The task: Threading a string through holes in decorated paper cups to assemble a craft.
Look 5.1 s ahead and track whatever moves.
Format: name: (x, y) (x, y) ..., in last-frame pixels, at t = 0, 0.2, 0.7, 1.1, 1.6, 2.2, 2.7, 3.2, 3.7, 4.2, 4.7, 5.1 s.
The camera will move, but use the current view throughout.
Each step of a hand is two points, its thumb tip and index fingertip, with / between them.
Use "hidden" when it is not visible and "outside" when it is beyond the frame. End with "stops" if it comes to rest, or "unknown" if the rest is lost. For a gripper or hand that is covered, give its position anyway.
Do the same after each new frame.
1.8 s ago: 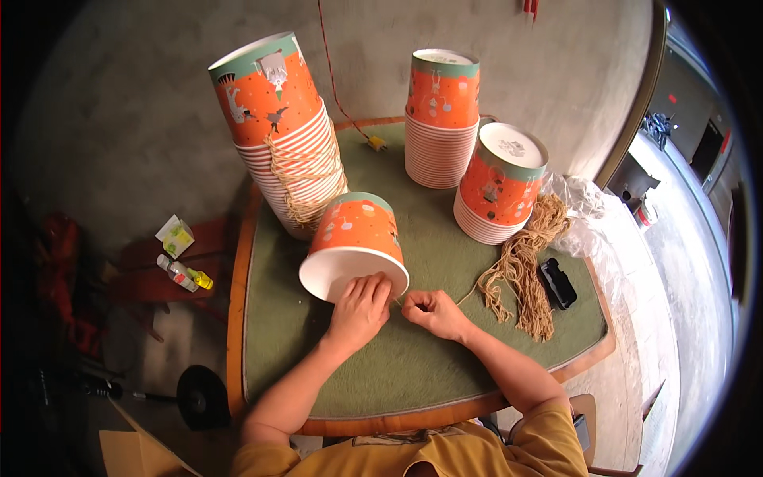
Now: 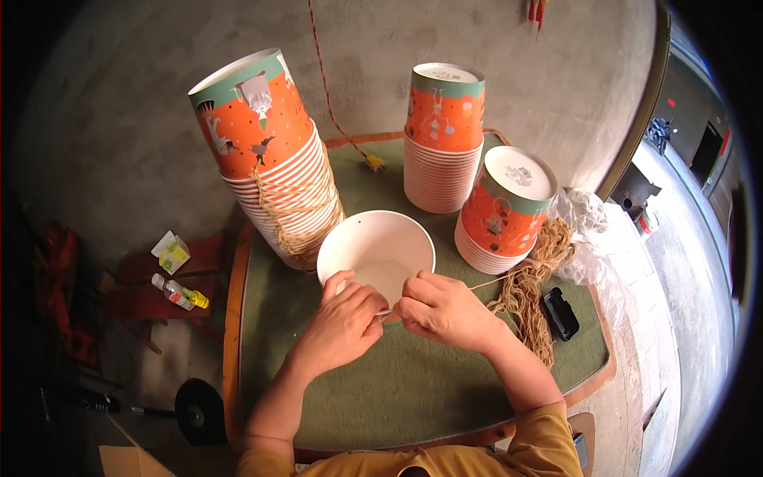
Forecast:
orange decorated paper cup: (377, 260) (376, 260) (375, 260) (373, 258) (374, 258) (374, 261) (393, 262) (393, 259) (387, 259) (383, 275) (383, 270) (384, 279)
piece of twine string: (482, 284) (484, 289) (479, 295) (480, 297) (401, 306) (402, 298) (410, 303) (395, 299) (379, 289) (390, 271) (397, 259) (395, 234)
left hand: (375, 320)/(379, 309) (375, 320)/(378, 309) (371, 318)/(373, 309) (389, 321)/(379, 309) (385, 311)/(374, 306) (374, 310)/(390, 293) (366, 300)/(387, 292) (351, 270)/(358, 265) (352, 275)/(354, 270) (339, 265)/(334, 238) (339, 276)/(325, 241) (321, 261)/(340, 247)
right hand: (407, 316)/(405, 310) (406, 317)/(414, 312) (404, 315)/(404, 318) (403, 318)/(399, 314) (413, 303)/(410, 295) (420, 295)/(423, 287) (429, 312)/(431, 300) (429, 325)/(427, 315) (425, 326)/(415, 317) (430, 247)/(429, 252) (444, 238)/(427, 247) (439, 241)/(425, 233)

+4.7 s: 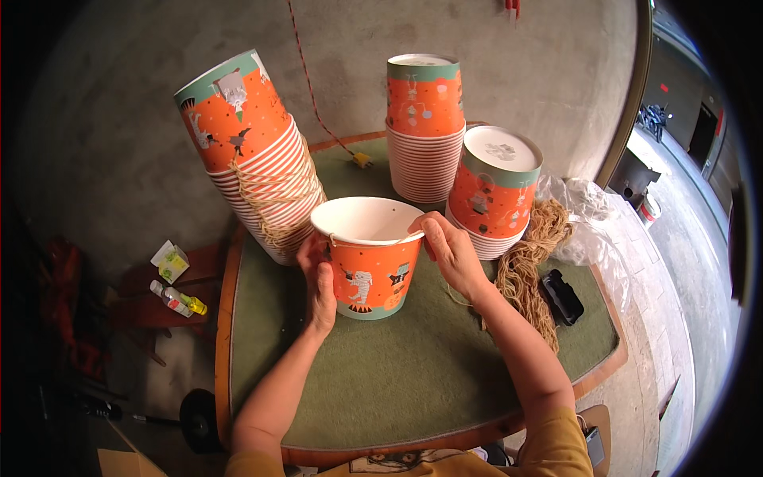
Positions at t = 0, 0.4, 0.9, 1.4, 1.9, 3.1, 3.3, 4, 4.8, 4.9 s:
orange decorated paper cup: (368, 258) (370, 267) (378, 265) (382, 261) (383, 269) (368, 266) (374, 266) (378, 243) stops
piece of twine string: (381, 244) (376, 217) (365, 240) (376, 237) (384, 232) (453, 278) (453, 277) (371, 223) (386, 219) (384, 219)
left hand: (323, 265)/(311, 233) (307, 253)/(329, 241) (314, 257)/(342, 247) (342, 278)/(340, 232) (354, 281)/(347, 227) (302, 264)/(339, 253) (313, 266)/(347, 253) (328, 263)/(327, 239) (428, 323)/(425, 283) (423, 322)/(426, 295)
right hand: (427, 219)/(413, 232) (421, 220)/(408, 216) (421, 224)/(411, 210) (417, 233)/(411, 206) (428, 226)/(410, 204) (427, 220)/(410, 233) (434, 213)/(416, 227) (413, 239)/(402, 244) (427, 241)/(408, 232) (428, 238)/(411, 229)

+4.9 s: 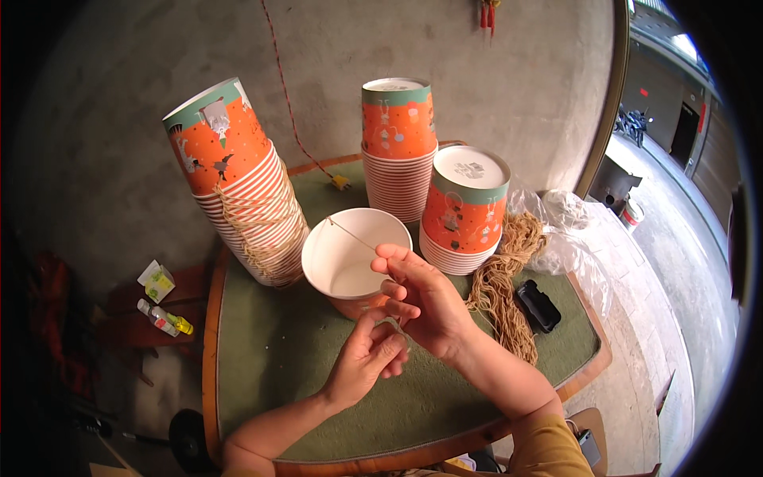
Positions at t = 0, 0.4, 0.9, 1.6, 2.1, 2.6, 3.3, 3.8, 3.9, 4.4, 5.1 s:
orange decorated paper cup: (353, 259) (353, 259) (353, 259) (353, 259) (353, 259) (357, 254) (330, 253) (331, 254) (331, 254) (320, 274) (374, 302)
piece of twine string: (358, 240) (394, 219) (381, 223) (393, 222) (392, 223) (383, 219) (310, 230) (313, 230) (313, 230) (277, 263) (375, 294)
left hand: (398, 336)/(401, 310) (388, 335)/(390, 334) (365, 324)/(360, 320) (371, 318)/(361, 311) (370, 316)/(359, 311) (365, 307)/(367, 287) (352, 295)/(357, 260) (354, 297)/(360, 260) (357, 298)/(360, 261) (361, 292)/(360, 294) (409, 336)/(406, 327)
right hand: (399, 257)/(383, 249) (431, 222)/(419, 213) (403, 264)/(398, 253) (381, 309)/(388, 303) (382, 313)/(385, 306) (400, 282)/(405, 277) (377, 285)/(379, 274) (377, 288)/(380, 276) (376, 286)/(379, 274) (379, 300)/(378, 287) (424, 324)/(431, 330)

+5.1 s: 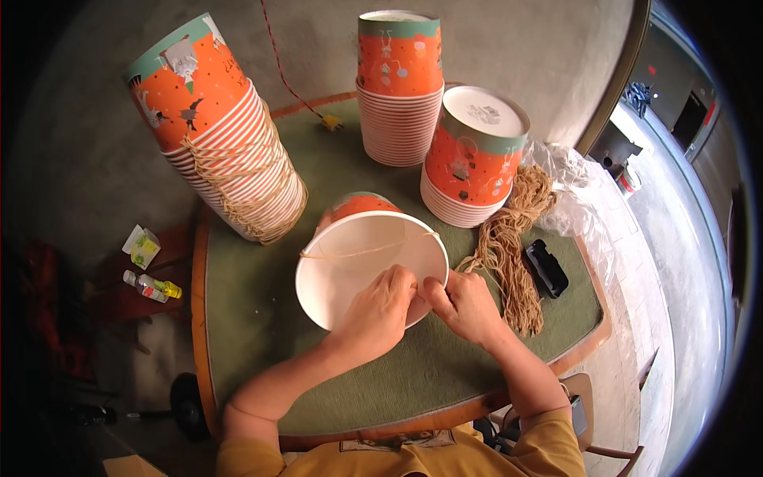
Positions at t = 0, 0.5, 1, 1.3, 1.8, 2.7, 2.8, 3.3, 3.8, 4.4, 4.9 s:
piece of twine string: (372, 249) (378, 292) (385, 283) (384, 282) (357, 291) (347, 291) (348, 293) (346, 295) (345, 297) (348, 294) (364, 291)
left hand: (410, 297)/(407, 287) (399, 274)/(396, 276) (405, 290)/(406, 278) (406, 286)/(407, 281) (409, 297)/(410, 286) (413, 295)/(416, 283) (415, 298)/(419, 289) (412, 294)/(417, 291) (414, 295)/(416, 294) stops
right hand: (427, 284)/(433, 289) (417, 295)/(421, 309) (419, 292)/(423, 308) (421, 295)/(426, 308) (393, 313)/(396, 302) (396, 304)/(377, 287) (415, 306)/(410, 290) (427, 312)/(439, 302) (423, 318)/(429, 306) (433, 315)/(429, 303) (432, 306)/(435, 293)

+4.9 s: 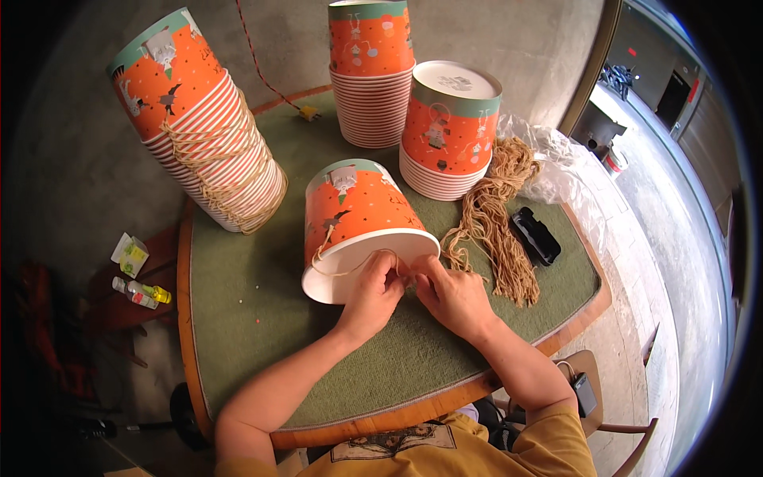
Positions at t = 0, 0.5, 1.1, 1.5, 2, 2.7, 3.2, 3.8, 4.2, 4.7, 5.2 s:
orange decorated paper cup: (365, 227) (367, 226) (365, 227) (367, 227) (350, 228) (338, 230) (337, 232) (342, 227) (351, 225) (343, 224) (338, 227)
piece of twine string: (349, 271) (346, 274) (344, 275) (340, 273) (328, 267) (313, 270) (309, 273) (317, 268) (332, 261) (326, 249) (322, 254)
left hand: (404, 278)/(402, 273) (402, 281)/(397, 273) (402, 279)/(397, 273) (404, 282)/(398, 276) (382, 279)/(376, 272) (358, 262)/(354, 260) (357, 257)/(357, 254) (376, 259)/(373, 260) (380, 275)/(379, 268) (366, 281)/(367, 275) (367, 285)/(362, 280)
right hand: (421, 282)/(423, 267) (421, 282)/(414, 263) (420, 282)/(419, 277) (417, 285)/(421, 277) (394, 286)/(397, 280) (390, 289)/(395, 287) (399, 302)/(392, 290) (397, 296)/(395, 289) (396, 297)/(395, 291) (389, 289)/(387, 277) (386, 293)/(379, 273)

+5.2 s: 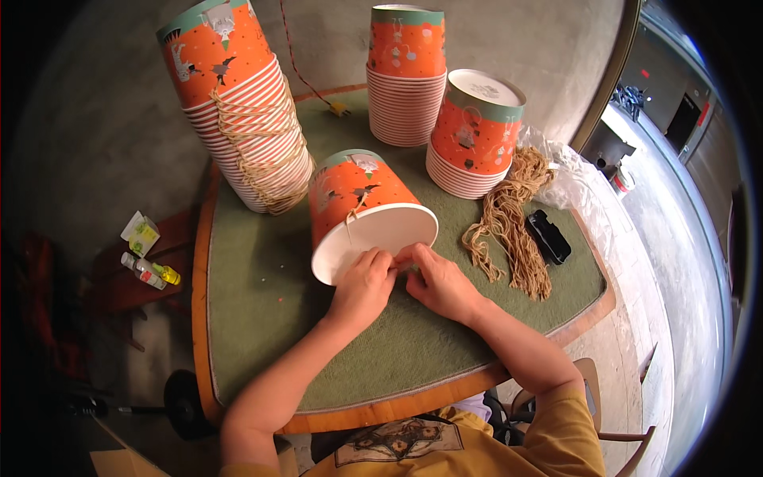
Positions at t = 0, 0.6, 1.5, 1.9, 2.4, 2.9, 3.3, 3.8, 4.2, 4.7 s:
piece of twine string: (351, 238) (324, 250) (323, 262) (356, 248) (372, 260) (359, 267) (357, 244) (353, 242) (349, 247) (349, 251)
left hand: (392, 272)/(387, 266) (388, 284)/(387, 281) (384, 289)/(397, 276) (388, 301)/(391, 295) (393, 282)/(393, 275) (385, 274)/(383, 270) (385, 270)/(386, 263) (376, 269)/(384, 254) (378, 267)/(380, 260) (378, 268)/(375, 265)
right hand: (409, 280)/(405, 260) (398, 291)/(390, 264) (408, 292)/(393, 267) (413, 303)/(412, 285) (435, 288)/(436, 278) (403, 306)/(401, 287) (398, 282)/(395, 256) (393, 282)/(389, 253) (395, 282)/(391, 258) (395, 284)/(396, 273)

